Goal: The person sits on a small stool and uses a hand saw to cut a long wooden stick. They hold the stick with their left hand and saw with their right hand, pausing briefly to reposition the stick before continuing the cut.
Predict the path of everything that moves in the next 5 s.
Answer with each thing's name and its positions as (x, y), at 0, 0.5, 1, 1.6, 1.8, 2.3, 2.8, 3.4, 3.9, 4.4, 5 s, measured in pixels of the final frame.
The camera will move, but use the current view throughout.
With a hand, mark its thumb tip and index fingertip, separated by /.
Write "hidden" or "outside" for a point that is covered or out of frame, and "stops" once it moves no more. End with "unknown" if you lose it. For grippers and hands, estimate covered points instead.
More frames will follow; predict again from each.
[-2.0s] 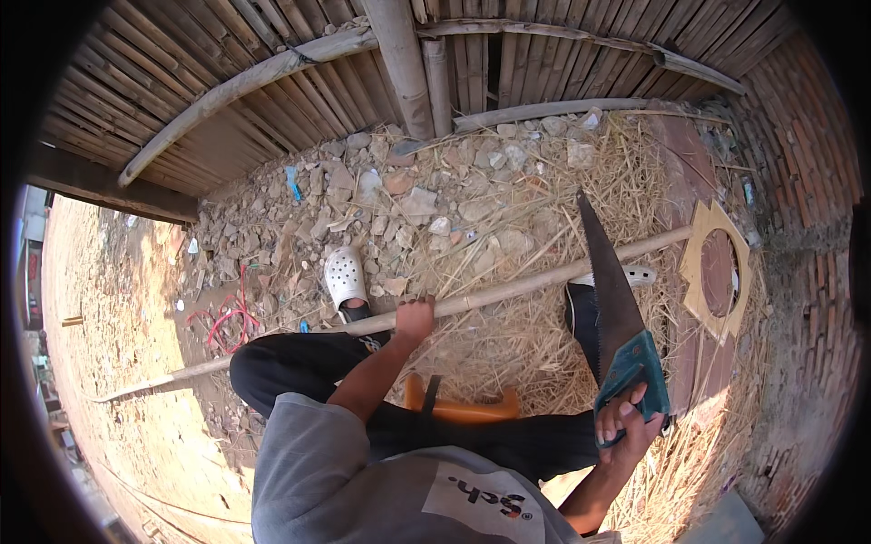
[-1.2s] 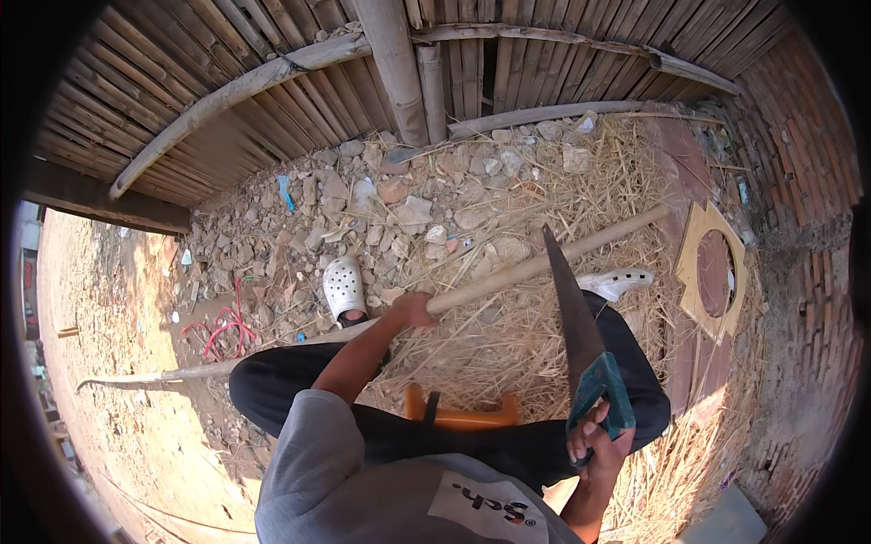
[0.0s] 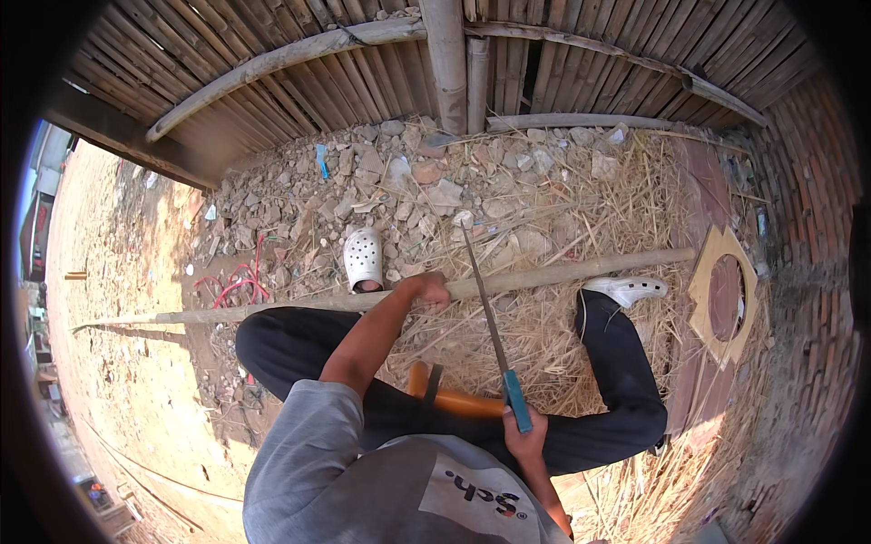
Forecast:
hand saw with teal handle: (497, 340) (499, 372) (504, 349) (522, 338) (532, 364) (540, 348) (545, 354) (553, 351) (546, 366) (531, 410) (530, 366)
long wooden stick: (385, 299) (387, 329) (389, 301) (410, 303) (415, 313) (415, 289) (422, 294) (426, 269) (409, 283) (376, 313) (407, 290)
left hand: (441, 308)/(437, 305) (443, 330)/(441, 317) (441, 305)/(439, 298) (459, 311)/(455, 305) (466, 315)/(462, 310) (468, 295)/(462, 291) (470, 304)/(466, 303) (473, 277)/(467, 273) (457, 286)/(454, 278) (434, 320)/(430, 304) (465, 297)/(460, 285)
right hand: (506, 409)/(510, 416) (505, 442)/(511, 452) (509, 423)/(513, 431) (522, 410)/(523, 413) (533, 440)/(535, 449) (545, 428)/(546, 437) (550, 432)/(549, 434) (562, 436)/(562, 441) (560, 456)/(560, 457) (529, 496)/(529, 500) (530, 459)/(531, 458)

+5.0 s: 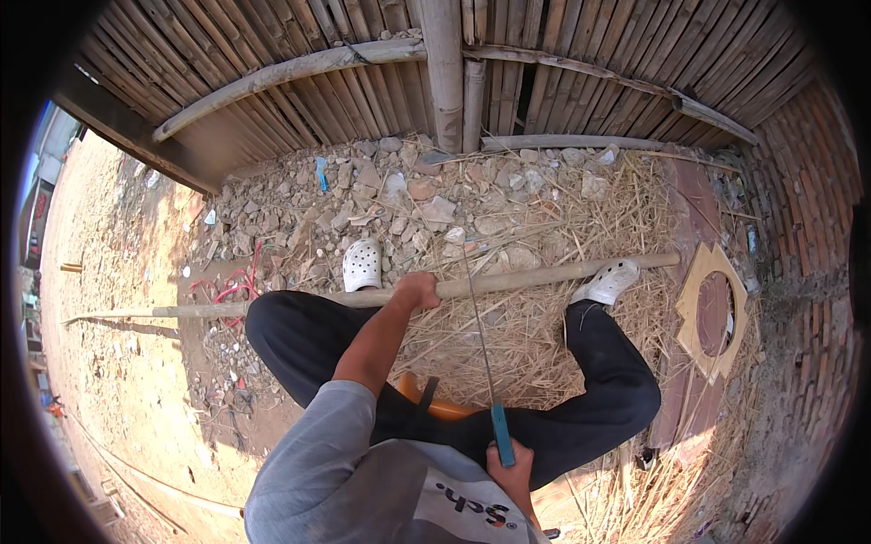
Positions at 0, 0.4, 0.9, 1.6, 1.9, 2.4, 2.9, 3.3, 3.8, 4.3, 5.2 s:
hand saw with teal handle: (486, 359) (477, 366) (492, 365) (473, 308) (467, 311) (455, 286) (471, 316) (476, 344) (495, 352) (494, 357) (460, 318)
long wooden stick: (381, 296) (379, 308) (385, 291) (376, 303) (373, 290) (365, 286) (374, 290) (388, 298) (392, 288) (383, 300) (359, 313)
left hand: (433, 302)/(430, 291) (426, 310)/(421, 299) (433, 298)/(428, 287) (426, 307)/(421, 294) (420, 292)/(417, 282) (413, 287)/(410, 276) (420, 291)/(417, 281) (431, 295)/(430, 286) (435, 290)/(433, 281) (432, 303)/(429, 292) (414, 316)/(408, 304)
right hand: (489, 445)/(490, 446) (490, 446)/(488, 449) (500, 448)/(498, 449) (481, 371)/(482, 378) (473, 370)/(475, 377) (458, 346)/(461, 355) (483, 385)/(485, 393) (478, 404)/(480, 410) (503, 420)/(503, 423) (517, 422)/(519, 430) (465, 386)/(467, 395)

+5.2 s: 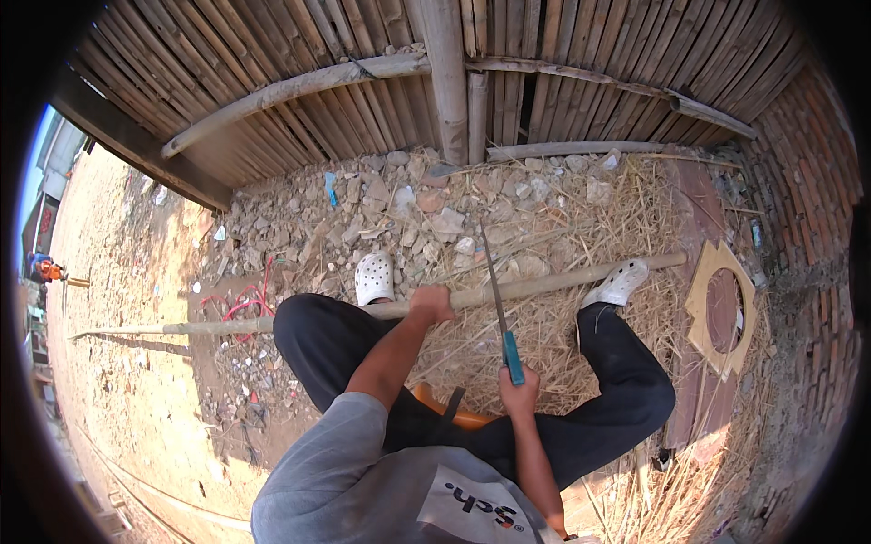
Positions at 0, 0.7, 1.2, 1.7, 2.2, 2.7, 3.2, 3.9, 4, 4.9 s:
hand saw with teal handle: (499, 307) (488, 297) (501, 314) (504, 289) (526, 309) (525, 309) (520, 292) (521, 323) (521, 318) (525, 289)
long wooden stick: (396, 309) (399, 306) (405, 290) (415, 289) (423, 282) (430, 277) (425, 287) (416, 275) (414, 279) (425, 273)
left hand: (450, 312)/(443, 301) (448, 309)/(443, 300) (454, 292)/(446, 283) (461, 294)/(459, 284) (471, 286)/(467, 275) (476, 282)/(469, 273) (474, 290)/(468, 279) (463, 285)/(459, 276) (463, 288)/(459, 279) (472, 277)/(466, 269)
right hand: (504, 372)/(506, 381) (491, 357)/(494, 368) (509, 375)/(514, 384) (508, 352)/(509, 361) (530, 369)/(532, 382) (529, 374)/(533, 385) (528, 358)/(531, 369) (529, 383)/(533, 391) (529, 378)/(532, 385) (532, 353)/(536, 363)

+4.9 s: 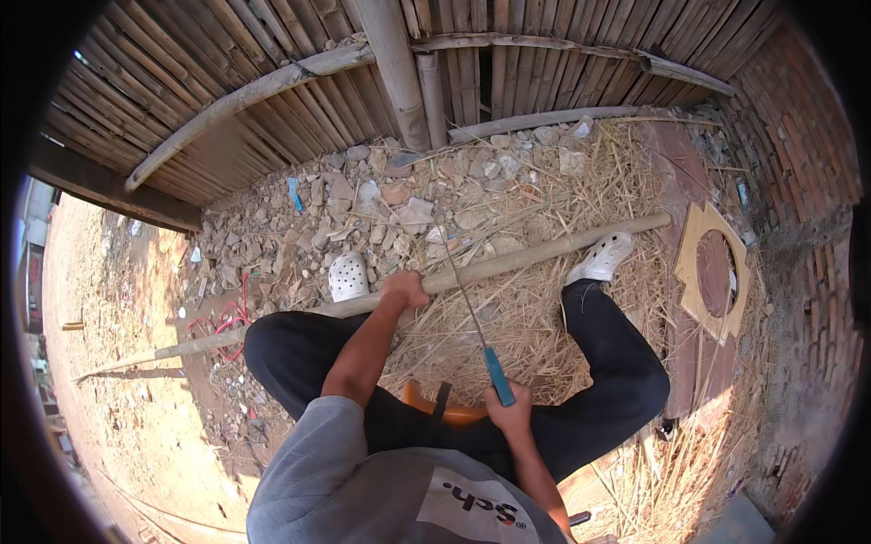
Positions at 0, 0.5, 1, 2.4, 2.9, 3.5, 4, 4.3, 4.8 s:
hand saw with teal handle: (474, 318) (466, 327) (472, 367) (479, 303) (501, 351) (491, 293) (496, 349) (501, 349) (507, 324)
long wooden stick: (370, 302) (367, 316) (366, 323) (385, 320) (388, 326) (400, 312) (394, 322) (400, 327) (406, 304)
left hand: (421, 301)/(416, 290) (417, 318)/(413, 305) (420, 318)/(414, 308) (434, 319)/(428, 309) (440, 311)/(433, 300) (444, 314)/(441, 304) (445, 315)/(437, 306) (448, 318)/(441, 309) (450, 304)/(445, 295)
right hand: (486, 393)/(493, 401) (475, 407)/(481, 415) (477, 437)/(486, 448) (483, 375)/(488, 386) (507, 412)/(513, 423) (498, 363)/(505, 372) (498, 393)/(502, 399) (502, 385)/(506, 392) (518, 389)/(525, 399)

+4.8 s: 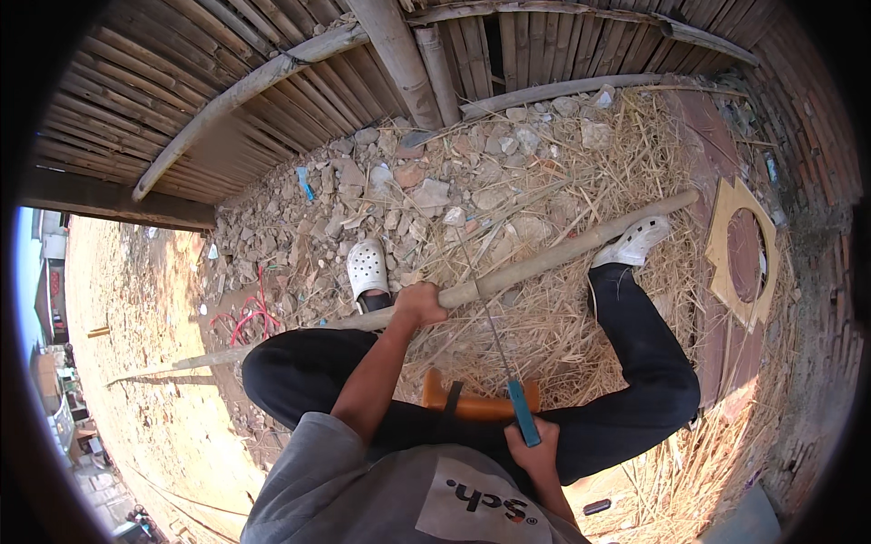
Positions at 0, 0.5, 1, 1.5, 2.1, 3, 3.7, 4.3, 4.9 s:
hand saw with teal handle: (499, 347) (488, 336) (452, 275) (428, 288) (442, 343) (435, 373) (452, 397) (492, 390) (472, 359)
long wooden stick: (388, 316) (383, 305) (357, 299) (349, 318) (362, 339) (329, 355) (344, 338) (360, 342) (358, 355)
left hand: (438, 314)/(434, 301) (433, 302)/(429, 291) (416, 302)/(415, 290) (399, 314)/(394, 297) (398, 350)/(397, 348) (388, 358)/(389, 341) (402, 337)/(400, 321) (421, 341)/(419, 322) (425, 356)/(423, 338)
right hand: (508, 426)/(517, 437) (494, 398)/(500, 406) (463, 350)/(470, 360) (448, 344)/(451, 352) (456, 406)/(462, 409) (462, 440)/(463, 440) (463, 472)/(469, 478) (499, 479)/(497, 477) (480, 432)/(482, 434)

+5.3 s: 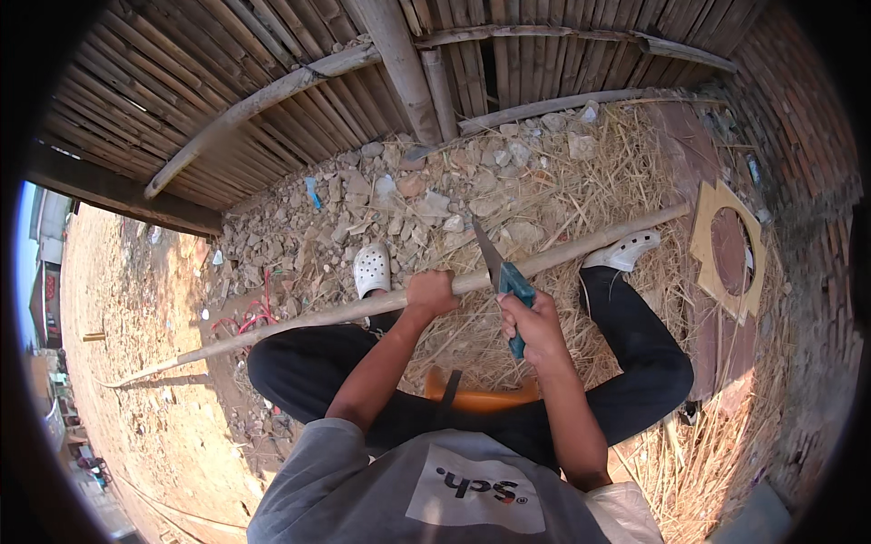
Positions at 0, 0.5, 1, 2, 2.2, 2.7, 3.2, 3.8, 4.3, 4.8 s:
hand saw with teal handle: (501, 272) (582, 286) (533, 335) (514, 270) (509, 327) (524, 242) (531, 300) (510, 281) (524, 272) (528, 288)
long wooden stick: (396, 299) (392, 296) (410, 299) (418, 279) (398, 274) (430, 260) (428, 267) (410, 256) (419, 262) (426, 279)
left hand: (451, 299)/(448, 286) (445, 296)/(445, 285) (465, 293)/(463, 280) (467, 276)/(462, 264) (455, 273)/(450, 263) (475, 254)/(472, 244) (477, 267)/(474, 253) (457, 251)/(451, 242) (468, 262)/(464, 253) (477, 276)/(473, 264)
right hand: (502, 296)/(505, 306) (571, 400)/(569, 411) (537, 418)/(539, 420) (521, 348)/(522, 355) (520, 371)/(521, 379) (530, 340)/(533, 348) (533, 368)/(533, 376) (519, 350)/(522, 358) (537, 342)/(541, 348) (538, 351)/(543, 359)

